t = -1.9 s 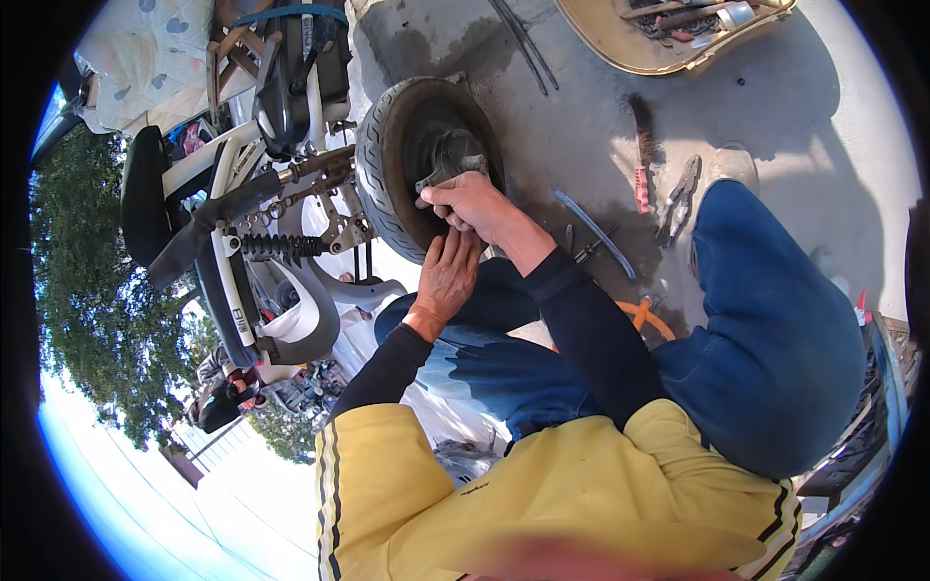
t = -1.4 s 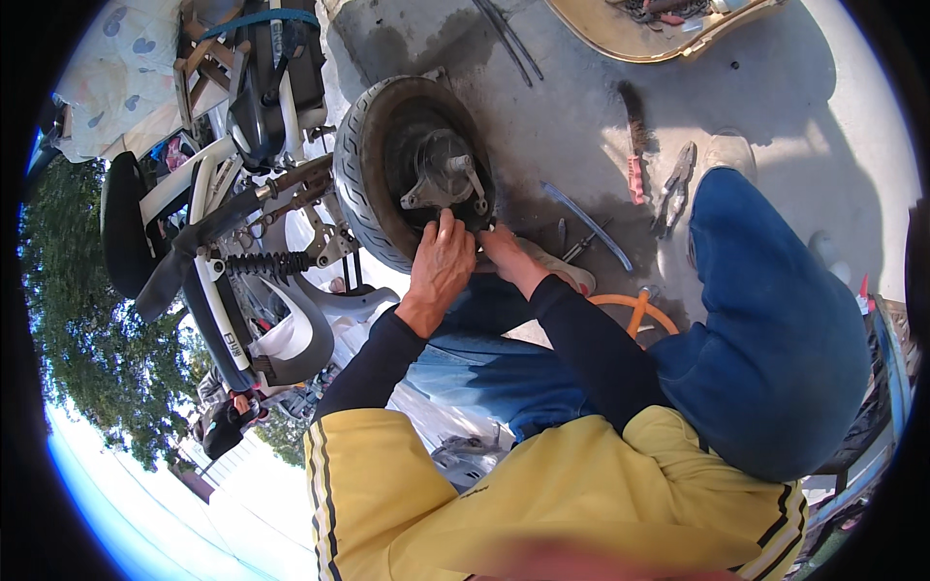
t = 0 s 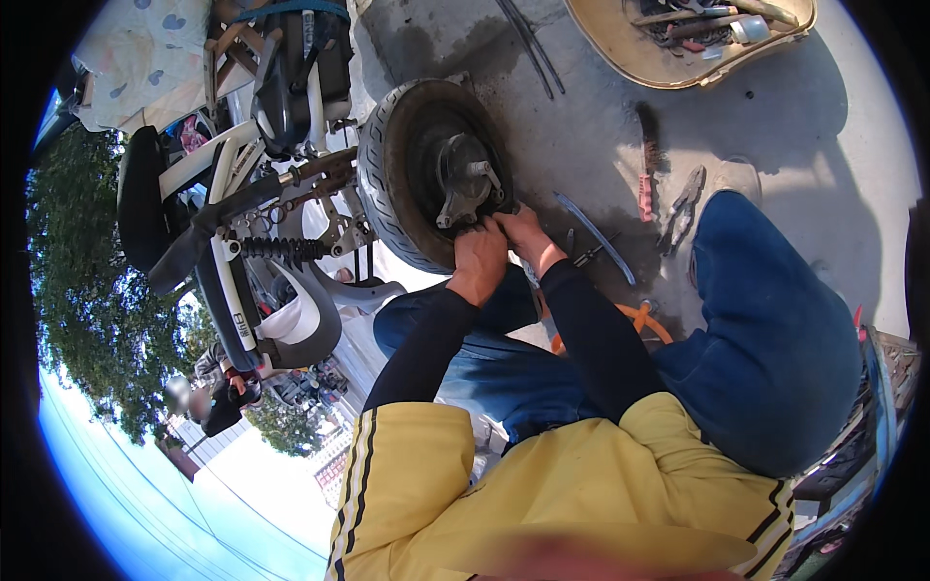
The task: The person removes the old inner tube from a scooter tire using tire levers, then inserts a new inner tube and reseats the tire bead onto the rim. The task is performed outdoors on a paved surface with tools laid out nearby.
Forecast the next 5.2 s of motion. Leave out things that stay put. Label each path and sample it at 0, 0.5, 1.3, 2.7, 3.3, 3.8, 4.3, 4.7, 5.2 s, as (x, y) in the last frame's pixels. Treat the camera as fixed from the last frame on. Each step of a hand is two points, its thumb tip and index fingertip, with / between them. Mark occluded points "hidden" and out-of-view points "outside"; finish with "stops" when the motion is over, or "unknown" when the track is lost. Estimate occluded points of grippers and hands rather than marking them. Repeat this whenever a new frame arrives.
left hand: (492, 247)/(485, 227) (489, 246)/(489, 236) (483, 250)/(479, 245) (491, 272)/(486, 246) (458, 247)/(446, 219) (459, 279)/(453, 250) (472, 250)/(468, 241) (485, 235)/(481, 232) (491, 238)/(485, 232)
right hand: (489, 214)/(491, 203) (488, 214)/(488, 203) (485, 205)/(497, 195) (484, 207)/(489, 208) (471, 214)/(469, 218) (455, 199)/(448, 206) (489, 228)/(495, 228) (484, 215)/(484, 212) (498, 206)/(500, 200)

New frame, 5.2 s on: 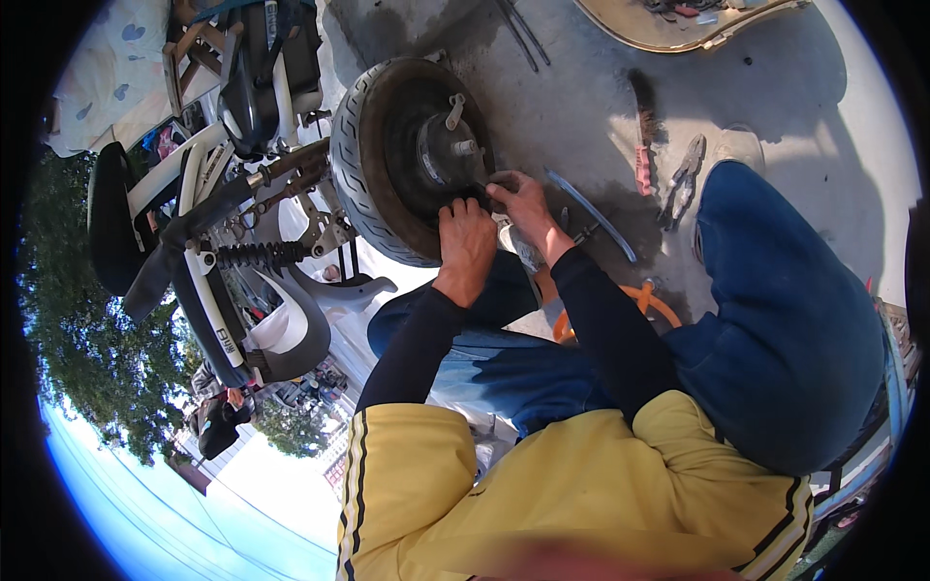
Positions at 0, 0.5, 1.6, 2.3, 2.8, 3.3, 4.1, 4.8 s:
left hand: (481, 221)/(475, 216) (484, 208)/(483, 205) (469, 232)/(468, 228) (470, 227)/(466, 223) (480, 244)/(476, 234) (484, 229)/(484, 222) (490, 224)/(486, 217) (487, 233)/(487, 228)
right hand: (487, 186)/(488, 179) (481, 188)/(490, 178) (464, 210)/(461, 205) (473, 203)/(469, 209) (474, 200)/(472, 199) (479, 197)/(477, 197) (477, 194)/(479, 184) (476, 197)/(492, 169)

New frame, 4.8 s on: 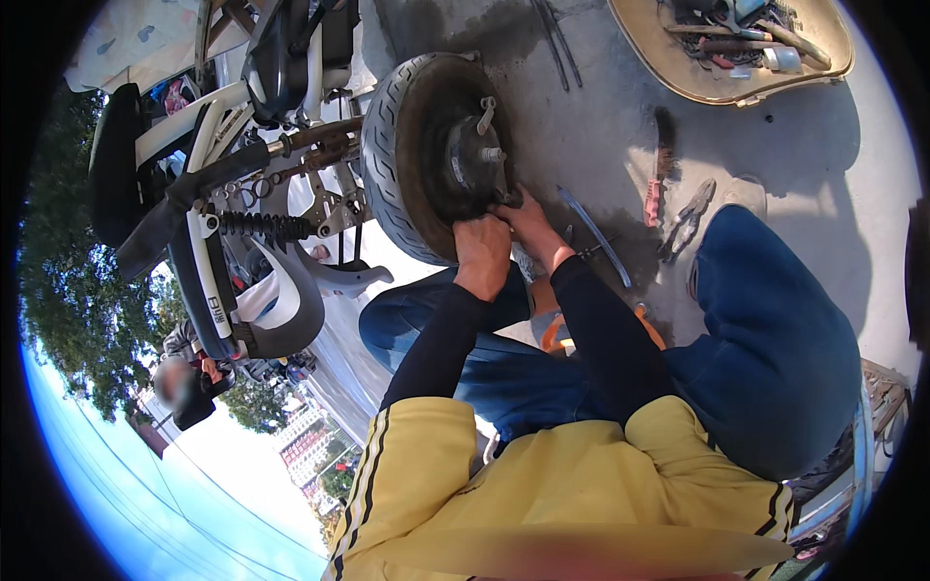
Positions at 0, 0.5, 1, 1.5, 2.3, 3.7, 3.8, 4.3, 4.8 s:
scooter wheel with black tire and metal hub: (437, 154) (438, 145) (437, 153) (440, 159) (458, 151) (467, 147) (443, 163) stops
left hand: (494, 238)/(495, 233) (506, 274)/(468, 263) (454, 232)/(400, 217) (468, 243)/(405, 235) (470, 238)/(423, 217) (455, 211)/(447, 192) (468, 226)/(435, 197) (515, 228)/(459, 200) (485, 231)/(474, 207)
right hand: (489, 202)/(507, 177) (497, 188)/(485, 188) (502, 195)/(479, 193) (512, 199)/(482, 197) (509, 180)/(479, 180) (515, 170)/(533, 160) (478, 169)/(511, 129) (421, 180)/(408, 119) (443, 214)/(485, 142)

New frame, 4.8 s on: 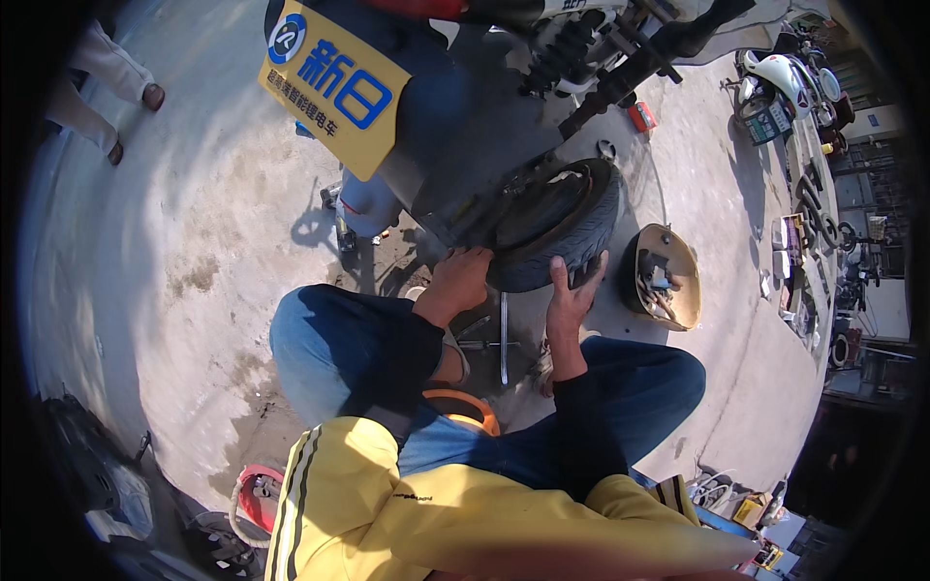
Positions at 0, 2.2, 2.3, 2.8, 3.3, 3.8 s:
left hand: (487, 279)/(492, 255) (530, 242)/(507, 212) (537, 268)/(506, 219) (538, 296)/(502, 236) (537, 292)/(510, 238) (541, 284)/(521, 236)
right hand: (563, 255)/(608, 250) (590, 216)/(585, 220) (608, 206)/(598, 210) (570, 248)/(577, 240) (643, 244)/(621, 227) (621, 204)/(598, 184)

